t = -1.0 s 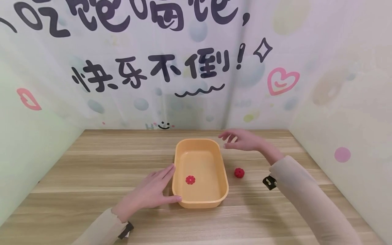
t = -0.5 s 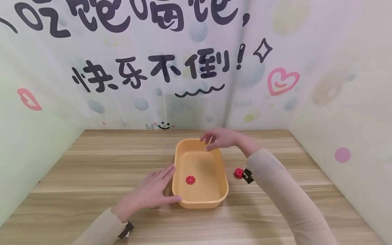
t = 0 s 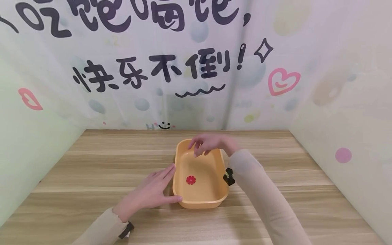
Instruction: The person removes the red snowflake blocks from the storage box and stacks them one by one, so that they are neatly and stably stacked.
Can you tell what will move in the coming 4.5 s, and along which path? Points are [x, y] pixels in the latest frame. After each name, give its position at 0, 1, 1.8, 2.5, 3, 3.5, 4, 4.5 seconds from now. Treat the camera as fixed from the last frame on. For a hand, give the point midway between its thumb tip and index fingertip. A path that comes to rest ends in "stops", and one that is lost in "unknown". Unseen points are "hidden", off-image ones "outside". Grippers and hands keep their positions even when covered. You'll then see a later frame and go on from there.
red snowflake block: [191, 180] [191, 180] [189, 180] [188, 179] [188, 179] [187, 178] [187, 167] [195, 162]
right hand: [191, 153] [190, 178] [190, 180] [188, 180] [189, 179] [188, 179] [188, 169] [195, 164]

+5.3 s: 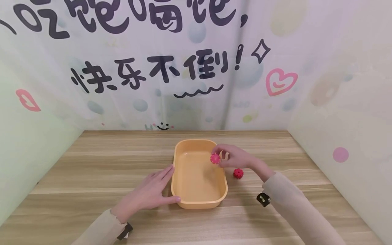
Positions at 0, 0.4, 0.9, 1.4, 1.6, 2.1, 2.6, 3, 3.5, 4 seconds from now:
red snowflake block: [215, 159] [226, 158] [237, 165] [240, 169] [240, 170] [240, 170] [239, 171] [238, 171] [239, 171] hidden
right hand: [214, 160] [226, 160] [236, 166] [240, 170] [240, 171] [239, 172] stops

